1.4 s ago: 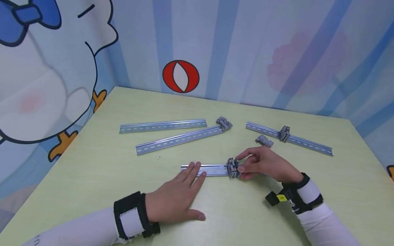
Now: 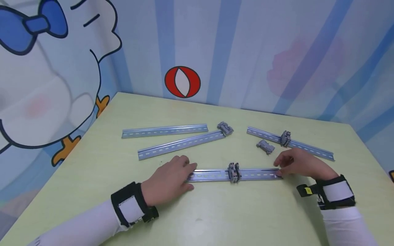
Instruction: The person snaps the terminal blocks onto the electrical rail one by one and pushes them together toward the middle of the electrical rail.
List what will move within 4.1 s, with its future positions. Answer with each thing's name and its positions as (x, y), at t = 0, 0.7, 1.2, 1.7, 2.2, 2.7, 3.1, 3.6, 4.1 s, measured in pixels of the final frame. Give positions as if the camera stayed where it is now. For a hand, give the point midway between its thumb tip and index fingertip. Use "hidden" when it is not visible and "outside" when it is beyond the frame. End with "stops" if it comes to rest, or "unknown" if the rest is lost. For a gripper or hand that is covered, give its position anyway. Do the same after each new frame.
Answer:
slotted metal rail: (235, 175) (229, 166) (229, 162) (260, 163) (265, 161) stops
gray terminal block: (237, 172) (232, 164) (231, 159) (261, 160) (268, 159) stops
pair of gray terminal blocks: (232, 172) (228, 164) (226, 159) (257, 159) (263, 158) stops
slotted metal rail: (182, 144) (182, 144) (182, 144) (182, 144) (182, 144) (182, 144) (178, 146) (161, 158) hidden
left hand: (195, 173) (190, 164) (189, 159) (214, 156) (219, 149) (170, 147) (153, 154) (131, 162) unknown
right hand: (268, 167) (265, 161) (265, 161) (292, 166) (291, 153) (231, 142) (209, 138) (196, 154) unknown

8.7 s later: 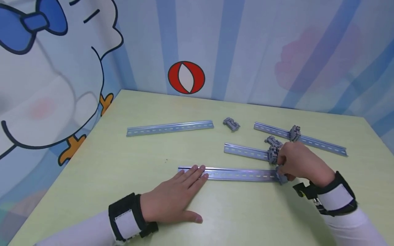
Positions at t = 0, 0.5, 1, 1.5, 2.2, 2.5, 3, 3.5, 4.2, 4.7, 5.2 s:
gray terminal block: (281, 175) (281, 175) (279, 174) (280, 174) (265, 174) (255, 174) (232, 172) (227, 172) stops
right hand: (273, 168) (277, 163) (271, 166) (273, 166) (261, 166) (251, 166) (230, 166) (225, 165) (249, 145) (276, 137) (272, 143)

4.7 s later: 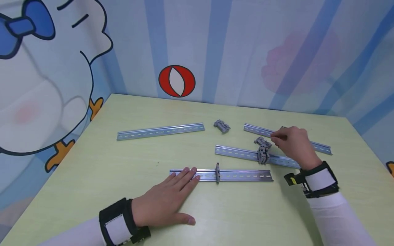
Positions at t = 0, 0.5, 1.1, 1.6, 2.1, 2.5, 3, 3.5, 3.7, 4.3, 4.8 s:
gray terminal block: (263, 143) (263, 143) (269, 143) (270, 143) (274, 147) (276, 152) (273, 173) (271, 174) stops
right hand: (265, 137) (262, 144) (266, 141) (264, 140) (267, 141) (269, 147) (264, 166) stops

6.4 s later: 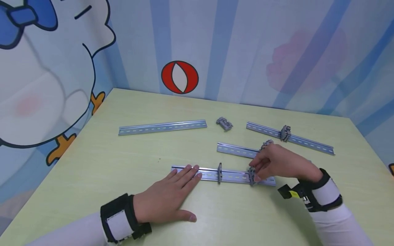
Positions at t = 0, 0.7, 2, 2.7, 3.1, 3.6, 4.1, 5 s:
gray terminal block: (252, 176) (233, 173) (222, 172) stops
gray terminal block: (268, 143) (268, 143) (268, 143) (270, 145) (271, 145) (272, 145) (275, 143) (281, 147)
right hand: (248, 169) (228, 168) (219, 165) (254, 135) (268, 142) (268, 144) (269, 143) (273, 142)

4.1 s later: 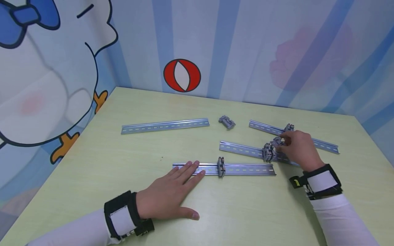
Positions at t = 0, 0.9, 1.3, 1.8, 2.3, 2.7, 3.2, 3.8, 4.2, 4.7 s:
gray terminal block: (278, 142) (285, 145) (287, 153) (282, 174) (276, 172) (275, 172) stops
right hand: (272, 141) (276, 141) (276, 147) (272, 166) (268, 166) stops

